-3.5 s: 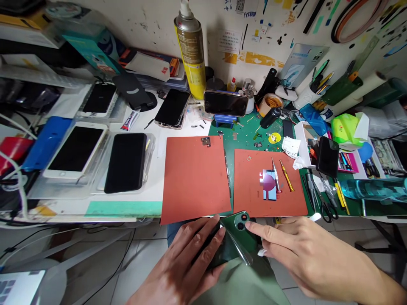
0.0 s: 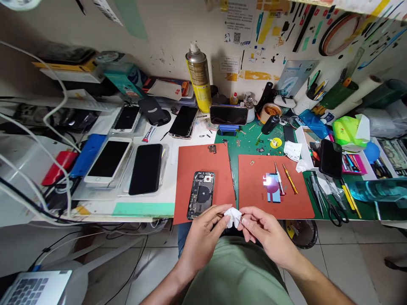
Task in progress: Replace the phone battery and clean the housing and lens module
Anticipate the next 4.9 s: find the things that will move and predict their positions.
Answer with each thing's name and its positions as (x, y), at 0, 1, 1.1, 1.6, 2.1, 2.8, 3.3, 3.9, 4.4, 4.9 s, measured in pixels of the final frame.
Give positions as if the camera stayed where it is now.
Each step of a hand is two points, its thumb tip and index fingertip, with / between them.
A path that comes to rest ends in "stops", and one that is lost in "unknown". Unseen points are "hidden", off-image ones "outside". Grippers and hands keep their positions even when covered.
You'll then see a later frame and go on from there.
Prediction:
white cleaning wipe: (233, 218) (226, 216) (226, 217) (229, 226) (226, 215) (228, 209) (232, 203) (242, 200) (247, 188) (255, 100)
metal tweezers: hidden (239, 216) (241, 214) (245, 223) (239, 217) hidden hidden hidden hidden hidden
left hand: (231, 214)/(233, 207) (226, 213)/(227, 207) (225, 214)/(227, 208) (200, 205)/(208, 196) (227, 226)/(227, 215) (235, 207)/(233, 206) (233, 204)/(234, 202) (235, 213)/(241, 197) (220, 211)/(222, 194) (209, 200)/(189, 191)
right hand: (243, 217)/(235, 219) (245, 216)/(239, 220) (245, 216)/(239, 218) (244, 223)/(248, 240) (247, 218)/(237, 217) (238, 212)/(236, 210) (242, 210)/(243, 191) (245, 209)/(237, 196) (252, 182)/(245, 186) (257, 95)/(262, 97)

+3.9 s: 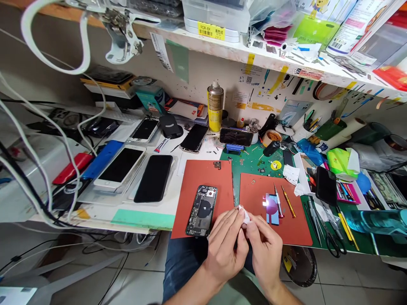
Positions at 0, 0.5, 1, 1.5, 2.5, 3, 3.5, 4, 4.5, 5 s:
green phone housing: (202, 211) (202, 211) (203, 207) (205, 210) (202, 216) (197, 215) (202, 219) stops
white cleaning wipe: (245, 216) (251, 205) (260, 126) (256, 126) (256, 124) (257, 143) (209, 199) (208, 194) (211, 194) (212, 193)
left hand: (237, 230)/(246, 213) (223, 226)/(227, 209) (211, 214)/(192, 203) (209, 207)/(201, 204) (183, 201)/(194, 195) (178, 209)/(197, 197) (186, 218)/(199, 203) (188, 223)/(193, 208) (190, 223)/(192, 208) (188, 220)/(199, 204)
right hand: (248, 225)/(241, 213) (255, 199)/(248, 203) (263, 123)/(266, 124) (259, 128)/(263, 124) (259, 126)/(262, 120) (258, 142)/(261, 145) (219, 201)/(212, 202) (218, 199)/(212, 204) (219, 199)/(214, 204) (220, 198)/(215, 200)

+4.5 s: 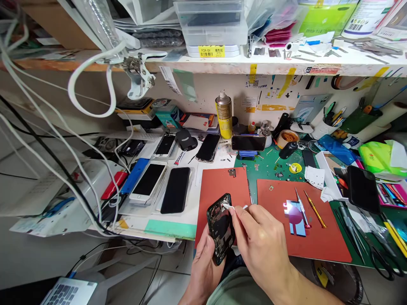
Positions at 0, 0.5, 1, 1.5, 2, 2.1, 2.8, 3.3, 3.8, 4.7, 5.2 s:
green phone housing: (220, 229) (220, 228) (220, 226) (217, 223) (218, 221) (218, 221) (219, 220) (230, 223) (233, 225) (256, 265) (256, 265)
white cleaning wipe: (227, 207) (228, 206) (228, 204) (229, 206) (229, 198) (229, 199) (245, 210) (255, 242) (242, 257) (241, 227) (239, 229)
left hand: (210, 234)/(212, 218) (208, 233)/(218, 215) (207, 232)/(217, 215) (200, 226)/(210, 211) (206, 224)/(211, 206) (202, 222)/(211, 207) (209, 225)/(216, 207) (234, 235)/(228, 214) (239, 239)/(236, 215) (256, 286)/(261, 259) (257, 286)/(260, 257)
right hand: (236, 212)/(232, 217) (237, 211)/(232, 213) (236, 211)/(231, 209) (240, 206)/(241, 217) (238, 210)/(233, 201) (238, 208)/(233, 203) (257, 217)/(257, 227) (263, 237)/(255, 244) (252, 255)/(245, 257) (246, 232)/(244, 233) (244, 234)/(241, 231)

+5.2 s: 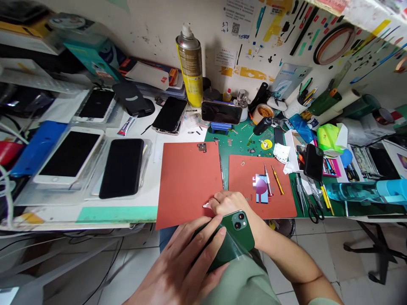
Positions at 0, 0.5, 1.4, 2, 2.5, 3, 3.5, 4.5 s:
green phone housing: (223, 241) (225, 240) (225, 240) (211, 236) (213, 237) (214, 237) (214, 237) (224, 246)
white cleaning wipe: (207, 206) (207, 205) (207, 206) (253, 205) (237, 212) (236, 215) (240, 212) (215, 208)
left hand: (222, 259)/(227, 232) (221, 257)/(227, 232) (222, 257)/(227, 232) (206, 251)/(213, 229) (208, 251)/(215, 229) (208, 251)/(215, 229) (208, 253)/(215, 230) (218, 263)/(226, 235)
right hand: (213, 211)/(209, 208) (213, 213)/(214, 213) (210, 216)/(210, 213) (258, 205)/(252, 204) (245, 215)/(241, 217) (245, 214)/(241, 216) (248, 215)/(244, 216) (219, 213)/(220, 213)

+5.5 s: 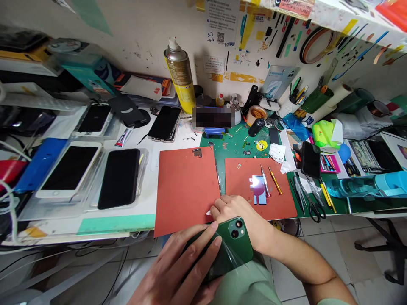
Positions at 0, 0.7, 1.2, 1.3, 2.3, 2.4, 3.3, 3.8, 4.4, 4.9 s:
green phone housing: (220, 249) (220, 248) (220, 248) (220, 248) (220, 247) (220, 247) (221, 245) (221, 245) (196, 214) (183, 205)
white cleaning wipe: (209, 213) (208, 214) (205, 220) (205, 219) (205, 220) (205, 220) (204, 221) (204, 220) (220, 231) (230, 219)
left hand: (214, 270)/(222, 242) (215, 267)/(224, 241) (214, 265)/(223, 239) (214, 265)/(223, 238) (214, 266)/(223, 239) (216, 267)/(223, 239) (218, 269)/(224, 238) (217, 268)/(224, 238) (183, 236)/(181, 198) (172, 197)/(175, 192)
right hand: (214, 220)/(219, 224) (212, 221)/(219, 225) (206, 222)/(215, 230) (207, 222)/(215, 229) (206, 225)/(213, 230) (206, 224)/(213, 229) (205, 224)/(213, 230) (204, 224)/(212, 231) (227, 228)/(226, 236) (229, 210)/(227, 219)

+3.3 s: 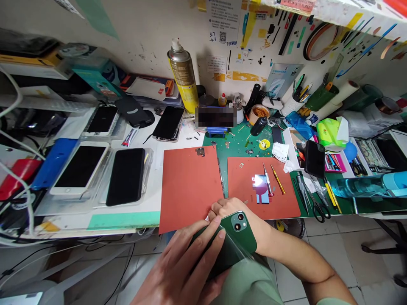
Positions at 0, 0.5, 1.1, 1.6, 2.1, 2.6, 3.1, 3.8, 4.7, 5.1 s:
green phone housing: (223, 242) (224, 242) (200, 212) (187, 203) stops
white cleaning wipe: (207, 219) (207, 218) (222, 229) (232, 217) (221, 213) (210, 215) (211, 218) (217, 219) (224, 219) (223, 218)
metal tweezers: hidden hidden hidden hidden hidden (230, 212) (233, 214) (237, 219) hidden hidden
left hand: (221, 265)/(226, 235) (220, 264)/(226, 235) (187, 233)/(185, 196) (176, 195)/(179, 190) (193, 215)/(192, 200) (202, 208)/(207, 211) (204, 210)/(208, 214) unknown
right hand: (208, 221)/(216, 228) (207, 222)/(215, 228) (230, 226)/(229, 234) (232, 208)/(230, 217) (225, 210)/(220, 219) (230, 216)/(223, 219) (232, 216)/(225, 215) (231, 220)/(230, 229) (231, 215)/(222, 211) (231, 217)/(223, 216)

